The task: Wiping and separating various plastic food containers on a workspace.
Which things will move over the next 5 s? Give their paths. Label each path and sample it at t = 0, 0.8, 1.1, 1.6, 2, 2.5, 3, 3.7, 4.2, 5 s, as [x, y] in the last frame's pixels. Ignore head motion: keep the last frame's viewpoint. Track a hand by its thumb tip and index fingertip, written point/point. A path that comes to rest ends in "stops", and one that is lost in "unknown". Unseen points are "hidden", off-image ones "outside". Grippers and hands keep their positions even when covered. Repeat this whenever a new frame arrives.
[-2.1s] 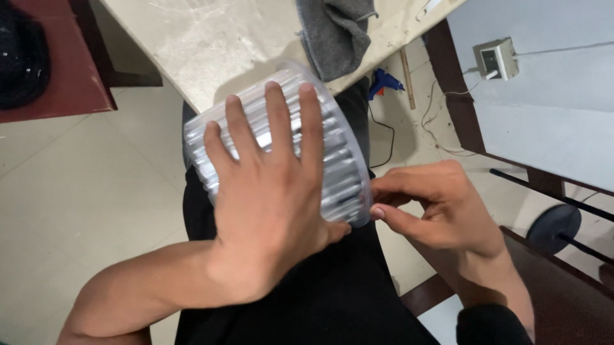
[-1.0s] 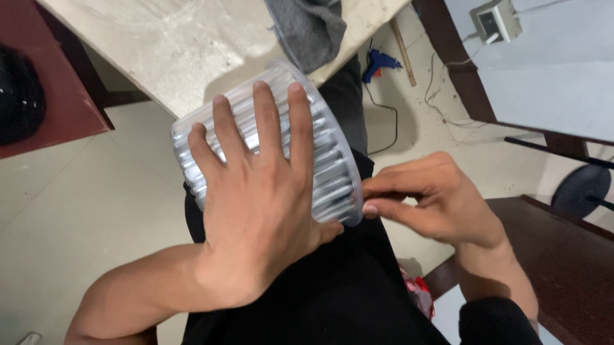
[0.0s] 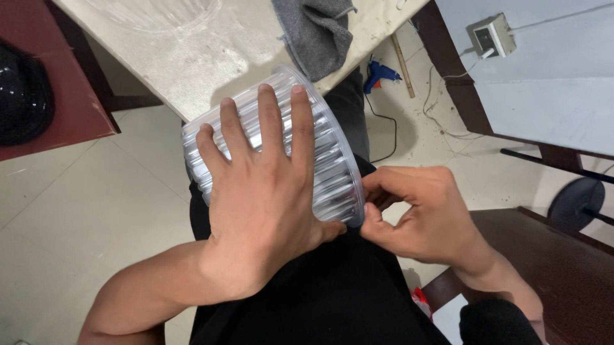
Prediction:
stack of clear ribbed plastic cake domes: [278, 151] [276, 152] [279, 148] [276, 150] [274, 152] [270, 148] [209, 149] [124, 237] [198, 198] [245, 204]
clear ribbed plastic cake dome: hidden hidden hidden hidden hidden hidden [520, 33] [260, 50] outside [116, 17]
left hand: [329, 226]/[291, 89] [330, 227]/[290, 93] [333, 226]/[299, 94] [344, 217]/[304, 99] [333, 221]/[302, 106] [326, 219]/[305, 124] [262, 218]/[170, 129] [126, 261]/[43, 146] [89, 182]/[117, 133] [138, 239]/[164, 152]
right hand: [364, 205]/[361, 189] [362, 190]/[347, 177] [368, 164]/[346, 113] [364, 179]/[341, 118] [360, 171]/[338, 116] [360, 180]/[348, 158] [533, 88]/[542, 92] [337, 51]/[332, 64] [267, 2]/[268, 10] [226, 23]/outside

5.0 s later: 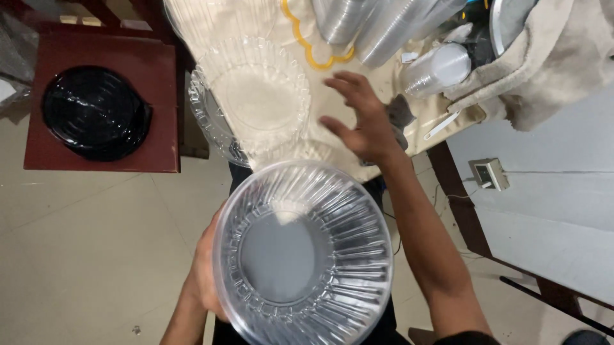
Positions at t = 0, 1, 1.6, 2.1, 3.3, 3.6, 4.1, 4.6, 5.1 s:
stack of clear ribbed plastic cake domes: [301, 254] [300, 252] [288, 246] [283, 238] [299, 205] [296, 203] [297, 202] [304, 202] [305, 203]
clear ribbed plastic cake dome: [251, 103] [312, 77] outside hidden hidden hidden hidden hidden hidden
left hand: [227, 260]/[247, 197] [263, 276]/[242, 206] [254, 295]/[232, 208] [255, 280]/[226, 196] [331, 262]/[297, 171] [336, 266]/[301, 175] [338, 263]/[316, 180] [351, 265]/[327, 184] [347, 266]/[326, 188]
right hand: [321, 123]/[328, 83] [310, 121]/[345, 81] outside unknown

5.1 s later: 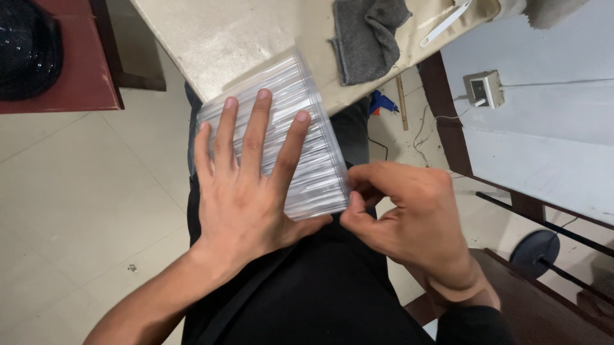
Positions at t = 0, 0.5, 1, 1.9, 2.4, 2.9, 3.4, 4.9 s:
stack of clear ribbed plastic cake domes: [276, 139] [282, 138] [282, 139] [270, 150] [282, 137] [142, 177] [140, 178] hidden
clear ribbed plastic cake dome: hidden hidden hidden [480, 31] outside outside outside outside
clear ribbed plastic cake dome: hidden hidden hidden [381, 39] outside outside outside outside
left hand: [331, 214]/[303, 118] [338, 206]/[312, 116] [332, 212]/[306, 117] [258, 234]/[196, 132] [258, 213]/[202, 101] [134, 233]/[61, 185] [130, 237]/[59, 194] unknown
right hand: [347, 195]/[345, 178] [357, 188]/[358, 170] [367, 181]/[366, 173] [507, 84]/[531, 81] outside outside [310, 16]/[293, 16] outside

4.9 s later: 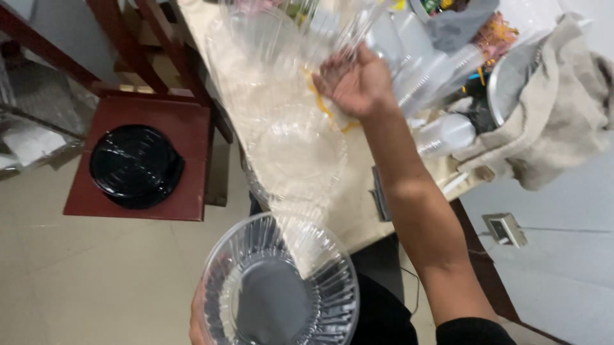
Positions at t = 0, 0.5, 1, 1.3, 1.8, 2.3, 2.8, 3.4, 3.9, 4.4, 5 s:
stack of clear ribbed plastic cake domes: hidden [287, 279] [315, 288] [351, 298] [384, 318] [362, 303] [299, 308] [277, 307] [267, 298] [224, 287] [359, 292]
clear ribbed plastic cake dome: [307, 34] [270, 55] [235, 79] stops
clear ribbed plastic cake dome: hidden hidden hidden hidden [435, 299] [555, 238] [380, 137] [271, 11] [235, 12] [316, 11] [316, 11]
right hand: [366, 42]/[351, 55] [345, 75]/[331, 79] outside/[343, 332] outside outside outside [438, 144]/[423, 145] outside [318, 14]/[315, 32] [387, 165]/[382, 157] [441, 306]/[405, 216]

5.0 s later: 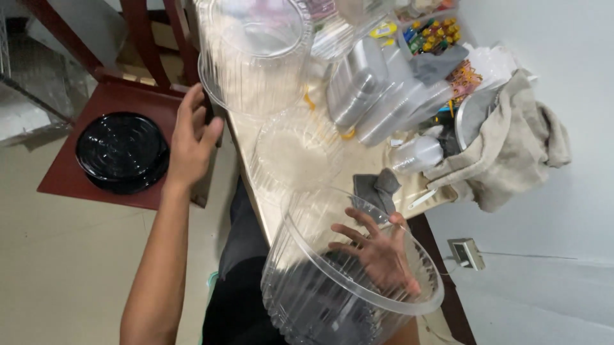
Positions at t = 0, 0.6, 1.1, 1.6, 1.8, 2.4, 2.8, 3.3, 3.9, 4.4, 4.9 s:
stack of clear ribbed plastic cake domes: [343, 273] [367, 280] [399, 249] [382, 226] [375, 236] [425, 248] [548, 298] [552, 289] [518, 240] [456, 191] [545, 227]
left hand: [221, 122]/[201, 85] [244, 104]/[220, 73] [296, 222]/[256, 157] [350, 287]/[329, 189] [368, 300]/[345, 184] outside/[469, 247] outside/[611, 267] [534, 341]/outside [459, 299]/[454, 196] [388, 288]/[413, 206] [421, 247]/[440, 134]
right hand: [413, 286]/[389, 211] [417, 260]/[405, 229] [429, 248]/[401, 225] [433, 280]/[443, 259] [433, 281]/[425, 268] [471, 343]/[475, 328] outside outside [484, 320]/[499, 307] [427, 323]/[431, 308] [379, 219]/[391, 208]

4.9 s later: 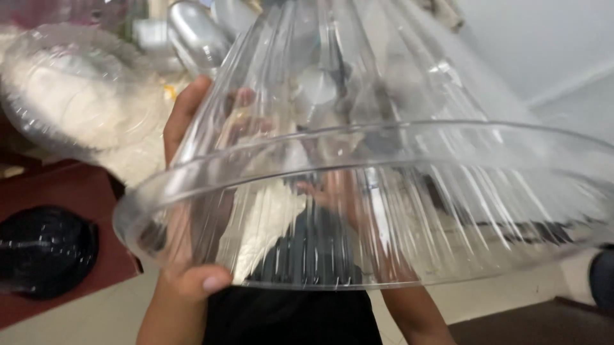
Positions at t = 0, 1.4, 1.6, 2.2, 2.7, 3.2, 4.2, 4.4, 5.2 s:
stack of clear ribbed plastic cake domes: [355, 158] [370, 238] [373, 235] [370, 230] [382, 241] [369, 240] [327, 155] [335, 159] [338, 167]
gray cleaning cloth: hidden [321, 298] [356, 252] [345, 231] [348, 313] [345, 247] [318, 170] [326, 205] [335, 195]
left hand: [233, 265]/[190, 129] [365, 274]/[365, 214] [364, 275]/[366, 212] [353, 274]/[355, 208] [356, 285]/[358, 217] [331, 302]/[334, 230] [301, 195]/[273, 166] [298, 194]/[276, 167] [302, 197]/[285, 164]
right hand: [311, 191]/[317, 174] [336, 300]/[323, 285] [355, 255]/[354, 239] [348, 269]/[346, 260] [349, 306]/[344, 290] [323, 279]/[325, 247] [302, 199]/[313, 168] [315, 230]/[319, 196] [318, 217]/[324, 199]

